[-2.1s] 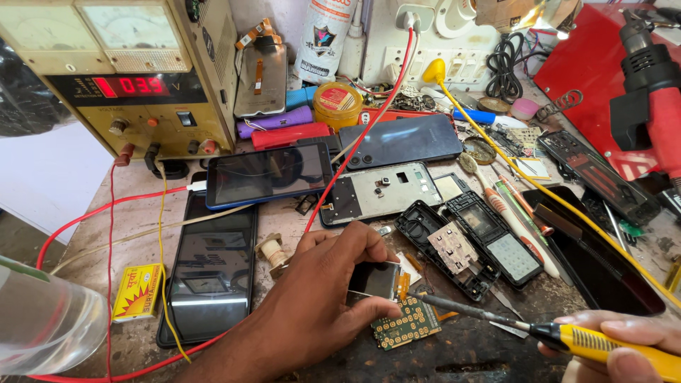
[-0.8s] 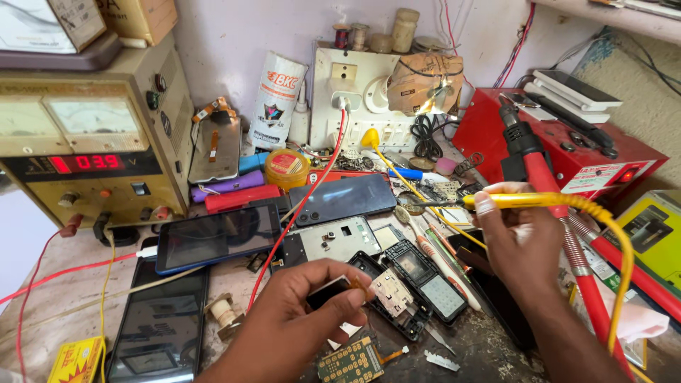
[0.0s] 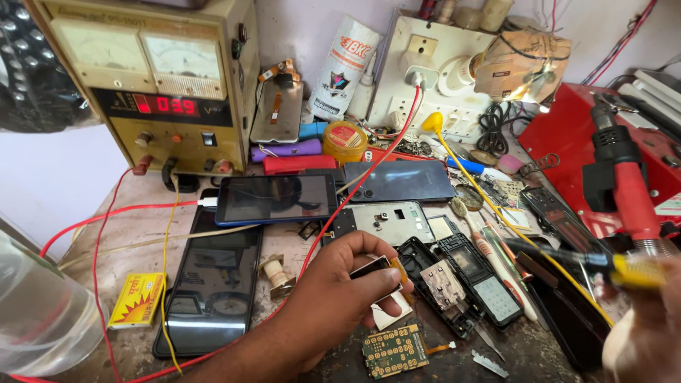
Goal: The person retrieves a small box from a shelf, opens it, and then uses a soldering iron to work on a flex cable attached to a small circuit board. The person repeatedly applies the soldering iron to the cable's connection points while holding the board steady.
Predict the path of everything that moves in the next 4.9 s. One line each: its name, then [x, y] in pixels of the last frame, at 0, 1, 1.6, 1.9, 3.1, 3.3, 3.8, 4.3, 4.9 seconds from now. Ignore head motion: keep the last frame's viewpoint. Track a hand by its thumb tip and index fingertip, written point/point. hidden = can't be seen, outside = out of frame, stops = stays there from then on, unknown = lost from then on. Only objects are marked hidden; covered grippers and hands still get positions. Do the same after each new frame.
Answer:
yellow soldering iron: [630, 269] [565, 318] [570, 317] [564, 315] [562, 315] [562, 316] [565, 321] [598, 332] outside
small phone display with orange flex cable: [375, 272] [370, 276] [372, 276] [373, 278] [375, 280] [375, 281] [378, 283] [383, 290] outside
left hand: [397, 274]/[397, 263] [391, 288]/[395, 273] [393, 289]/[395, 276] [394, 288]/[398, 278] [395, 290]/[399, 278] [397, 291]/[400, 279] [397, 293]/[401, 281] [409, 307]/[408, 286] outside/[440, 370]
right hand: [661, 271]/[641, 259] [628, 318]/[602, 306] [622, 319]/[599, 313] [619, 318]/[599, 316] [615, 319]/[602, 323] [612, 319]/[600, 322] [616, 322]/[601, 324] [630, 332]/[615, 332] outside

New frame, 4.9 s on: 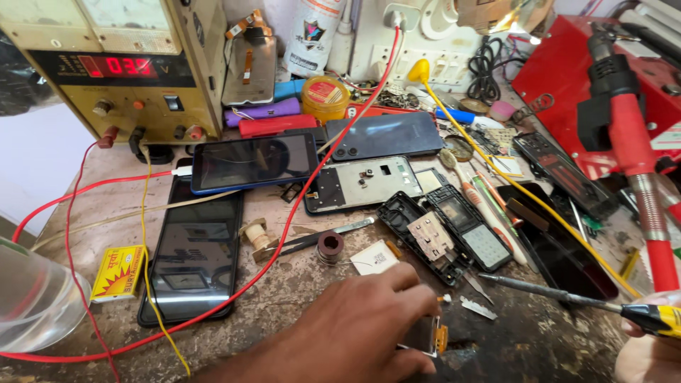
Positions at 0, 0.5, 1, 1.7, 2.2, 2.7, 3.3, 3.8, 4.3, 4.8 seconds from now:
yellow soldering iron: [660, 319] [679, 365] [600, 333] [584, 325] [585, 326] [584, 320] [587, 334] [584, 328] [582, 345] [577, 335]
small phone display with orange flex cable: [424, 334] [433, 331] [433, 324] [431, 322] [431, 320] [431, 320] [432, 317] [430, 314] stops
left hand: [422, 380]/[423, 319] [449, 371]/[425, 321] [443, 357]/[425, 315] [440, 353]/[422, 313] [441, 351]/[424, 313] [441, 349]/[429, 308] [438, 339]/[434, 295] [431, 335]/[434, 292] [425, 330]/[432, 292] [423, 329]/[432, 289]
right hand: outside/[664, 317] outside [649, 331]/[648, 330] [631, 322]/[634, 328] [628, 321]/[628, 322] [628, 318]/[629, 313] [635, 323]/[630, 323] [634, 328]/[627, 326] [628, 339]/[621, 340] [627, 339]/[621, 341]

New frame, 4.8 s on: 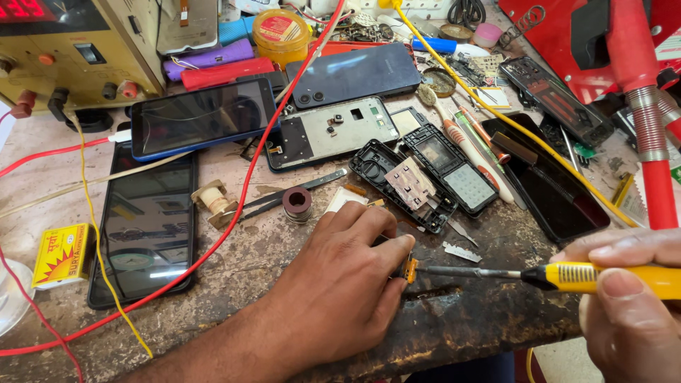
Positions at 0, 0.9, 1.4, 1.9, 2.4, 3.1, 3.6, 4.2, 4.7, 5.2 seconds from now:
yellow soldering iron: [567, 277] [566, 287] [566, 292] outside [614, 55] [587, 91] [506, 241] [498, 238] [571, 232] [535, 231]
small phone display with orange flex cable: [402, 268] [402, 268] [403, 268] [400, 269] [345, 220] [271, 151] [289, 164] [288, 168] [302, 185] [310, 190]
left hand: [398, 286]/[408, 242] [396, 284]/[408, 242] [397, 284]/[409, 243] [403, 284]/[408, 257] [374, 216]/[381, 213] [298, 144]/[309, 139] [313, 158]/[319, 145] [314, 161]/[318, 149] [324, 184]/[332, 179] [330, 194]/[337, 188]
right hand: [622, 277]/[614, 278] [620, 288]/[608, 284] [618, 284]/[607, 279] [660, 267]/[662, 253] [632, 47]/[636, 42] [610, 93]/[602, 95] [548, 236]/[549, 233] [545, 229]/[541, 227] [596, 225]/[568, 212] [586, 242]/[563, 219]

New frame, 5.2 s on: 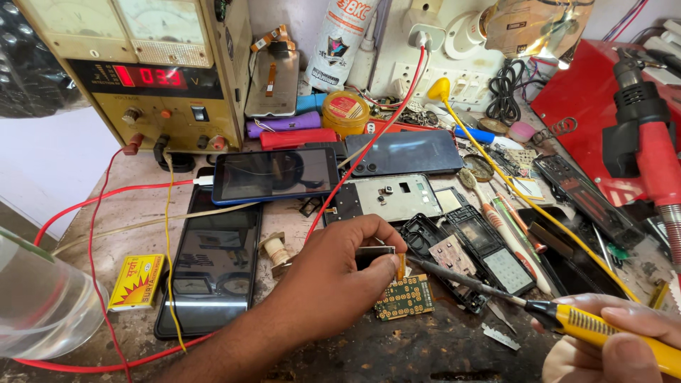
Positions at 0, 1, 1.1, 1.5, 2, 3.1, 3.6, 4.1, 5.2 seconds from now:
yellow soldering iron: [576, 322] [569, 322] [570, 323] [578, 319] [580, 327] [579, 334] [591, 340] [564, 272] [543, 277]
small phone display with orange flex cable: [376, 255] [377, 259] [377, 259] [378, 259] [379, 259] [379, 257] [379, 257] [392, 255] [450, 332]
small green circuit board: [403, 298] [403, 298] [403, 298] [403, 298] [403, 298] [403, 298] [403, 298] [403, 298] [445, 334]
left hand: [395, 262]/[398, 257] [396, 266]/[401, 263] [396, 267]/[400, 263] [399, 267]/[401, 256] [404, 268]/[406, 253] [402, 264]/[404, 243] [403, 263]/[405, 241] [419, 271]/[419, 250] [444, 339]/[466, 314]
right hand: [628, 342]/[603, 315] [625, 330]/[609, 325] [625, 330]/[610, 326] [640, 339]/[622, 340] [642, 342]/[627, 339] [636, 346]/[619, 347] [662, 361]/[631, 355] [517, 296]/[535, 284] [477, 335]/[524, 287]

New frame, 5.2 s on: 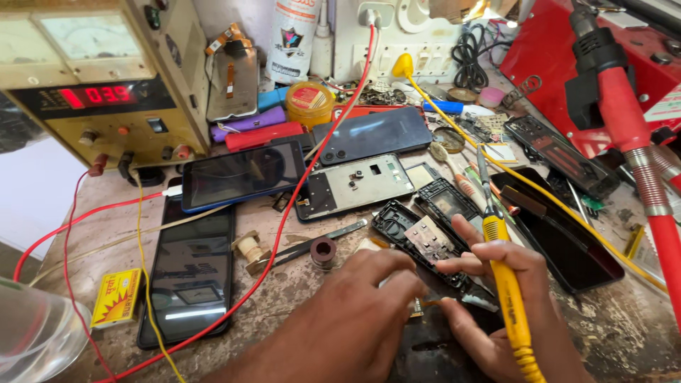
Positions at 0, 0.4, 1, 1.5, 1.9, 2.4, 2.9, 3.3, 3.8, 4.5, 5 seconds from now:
yellow soldering iron: [497, 240] [492, 239] [465, 244] [462, 243] [461, 244] [462, 245] [461, 244] [558, 250] [599, 312] [604, 286] [593, 322]
small phone display with orange flex cable: [408, 306] [407, 290] [407, 286] [403, 284] [403, 283] [401, 282] [399, 282] [397, 283] stops
small green circuit board: [416, 310] [417, 293] [415, 291] [412, 289] [412, 288] [411, 289] [410, 288] [412, 291] stops
left hand: [402, 314]/[421, 287] [396, 319]/[406, 302] [391, 312]/[417, 282] [395, 311]/[401, 296] [395, 313]/[398, 296] [394, 309]/[398, 294] [393, 306]/[397, 295] [393, 309]/[395, 297] stops
right hand: [443, 306]/[478, 252] [454, 297]/[478, 256] [429, 306]/[450, 264] [428, 302]/[450, 260] [430, 302]/[447, 262] [429, 301]/[445, 261] [426, 304]/[444, 263] [502, 289]/[519, 257] [562, 294]/[580, 287] [561, 293]/[577, 306] [558, 290]/[576, 312]

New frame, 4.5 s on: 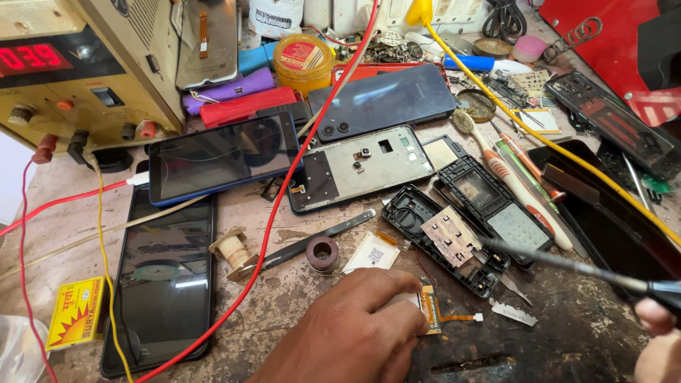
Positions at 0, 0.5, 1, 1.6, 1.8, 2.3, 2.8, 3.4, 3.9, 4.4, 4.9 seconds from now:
yellow soldering iron: [670, 296] [653, 338] [647, 325] [615, 318] [625, 320] [619, 320] [617, 318] [615, 318] [607, 316] [603, 315] [615, 311]
right hand: [611, 300]/[631, 316] [609, 297]/[628, 324] [598, 298]/[626, 297] [619, 319]/[643, 280] [587, 315]/[629, 274] [583, 311]/[637, 269] [583, 316]/[628, 279] [586, 315]/[626, 277] [597, 315]/[633, 282] [643, 338]/[632, 282] [594, 325]/[614, 286]

